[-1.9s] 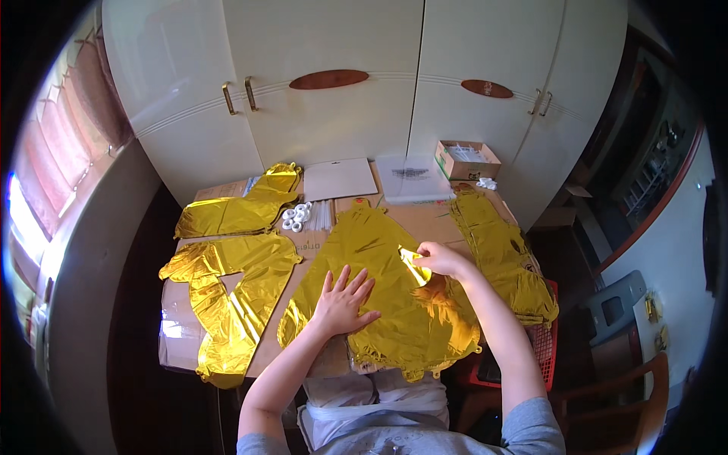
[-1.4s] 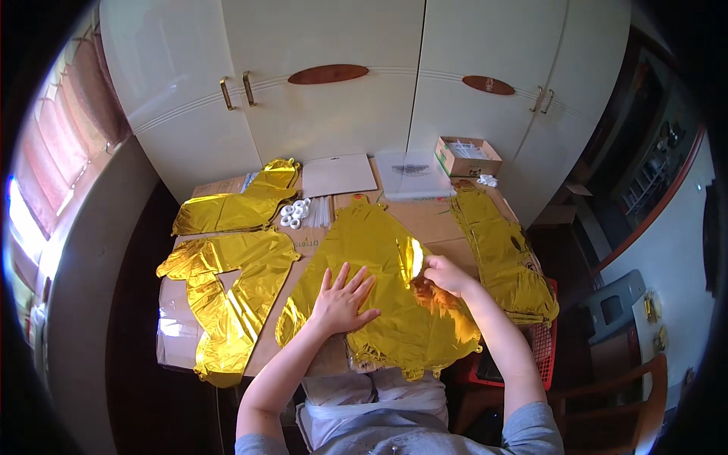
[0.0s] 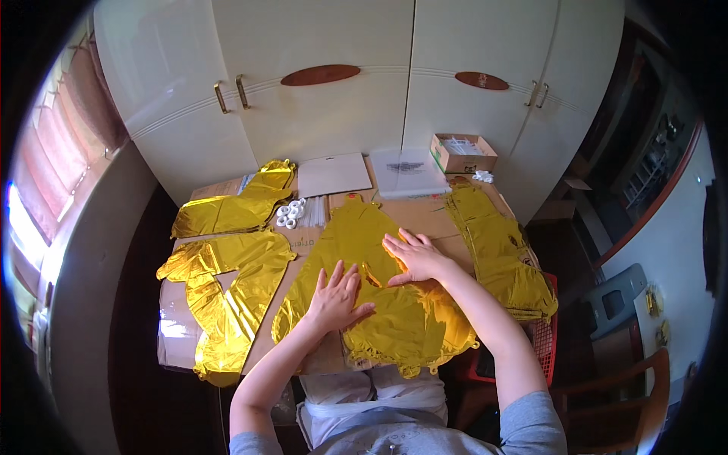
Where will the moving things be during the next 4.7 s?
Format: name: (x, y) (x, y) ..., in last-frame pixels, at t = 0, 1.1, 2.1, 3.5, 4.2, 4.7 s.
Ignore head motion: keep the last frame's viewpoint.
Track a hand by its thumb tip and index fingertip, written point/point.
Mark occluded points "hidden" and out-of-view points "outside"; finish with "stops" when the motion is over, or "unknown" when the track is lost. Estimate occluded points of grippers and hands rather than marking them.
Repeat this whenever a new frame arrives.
left hand: (373, 304)/(357, 273) (391, 280)/(389, 246) (392, 279)/(390, 245) (390, 306)/(390, 246) stops
right hand: (388, 287)/(385, 239) (391, 297)/(388, 235) (448, 342)/(453, 342) (364, 364)/(364, 359) (403, 342)/(401, 319) (396, 345)/(393, 321)

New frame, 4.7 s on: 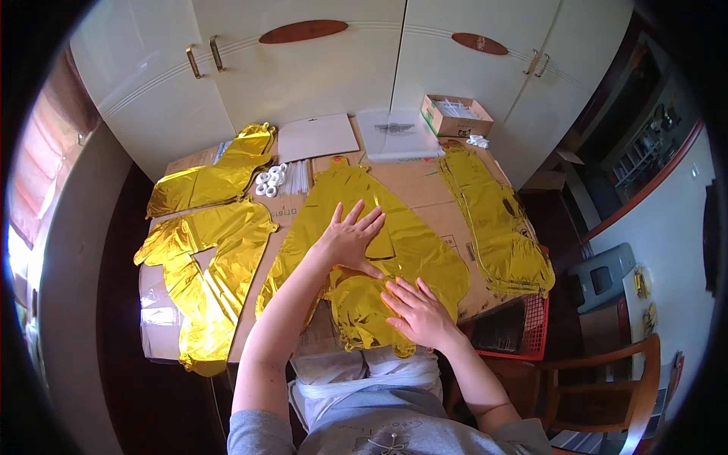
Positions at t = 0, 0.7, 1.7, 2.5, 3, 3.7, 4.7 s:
right hand: (389, 321)/(385, 295) (393, 321)/(382, 287) (440, 330)/(461, 312) (426, 341)/(431, 331) (389, 352)/(394, 348) (397, 324)/(397, 298) (403, 340)/(398, 286)

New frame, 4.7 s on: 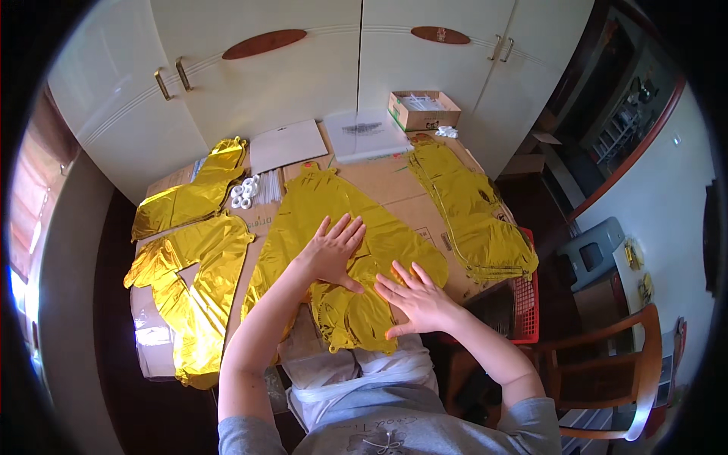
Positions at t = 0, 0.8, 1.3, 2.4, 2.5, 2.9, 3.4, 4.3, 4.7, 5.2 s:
gold foil balloon: (341, 259) (340, 256) (339, 258) (344, 267) (343, 269) (344, 269) (343, 270) (336, 274) (331, 276) (330, 276)
right hand: (389, 336)/(378, 283) (397, 342)/(396, 332) (378, 288)/(376, 251) (386, 316)/(379, 294) (386, 317)/(379, 294) (385, 316)/(375, 287) (430, 286)/(445, 255) (381, 310)/(377, 293) (338, 323)/(330, 305) (332, 310)/(330, 295)

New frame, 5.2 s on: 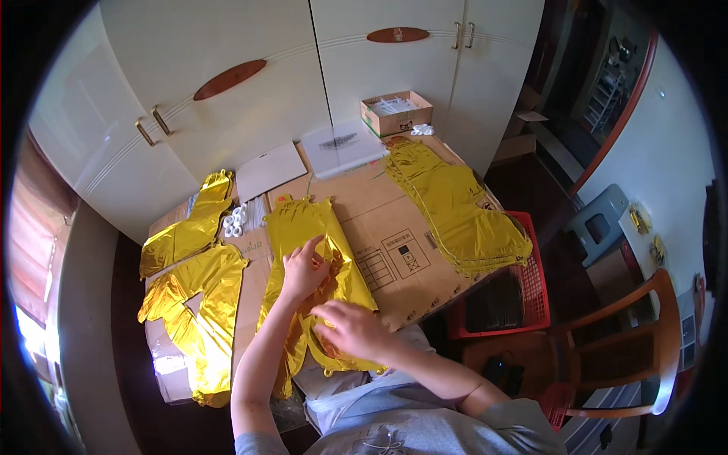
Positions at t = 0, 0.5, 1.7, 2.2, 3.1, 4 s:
left hand: (326, 263)/(321, 235) (328, 268)/(323, 239) (332, 257)/(319, 225) (337, 219)/(326, 197) (340, 216)/(329, 195) (341, 226)/(334, 205)
right hand: (325, 321)/(320, 307) (364, 292)/(355, 269) (372, 310)/(363, 272) stops

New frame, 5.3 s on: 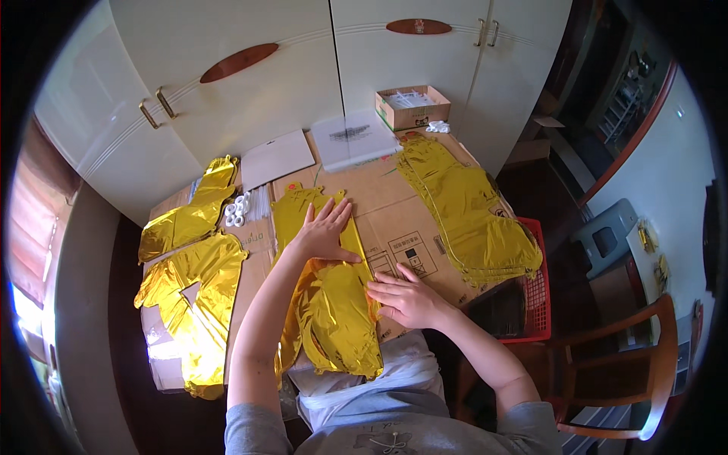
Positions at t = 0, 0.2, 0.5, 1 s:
right hand: (379, 312)/(370, 293) (384, 302)/(369, 293) (390, 303)/(374, 300) (399, 313)/(380, 308)

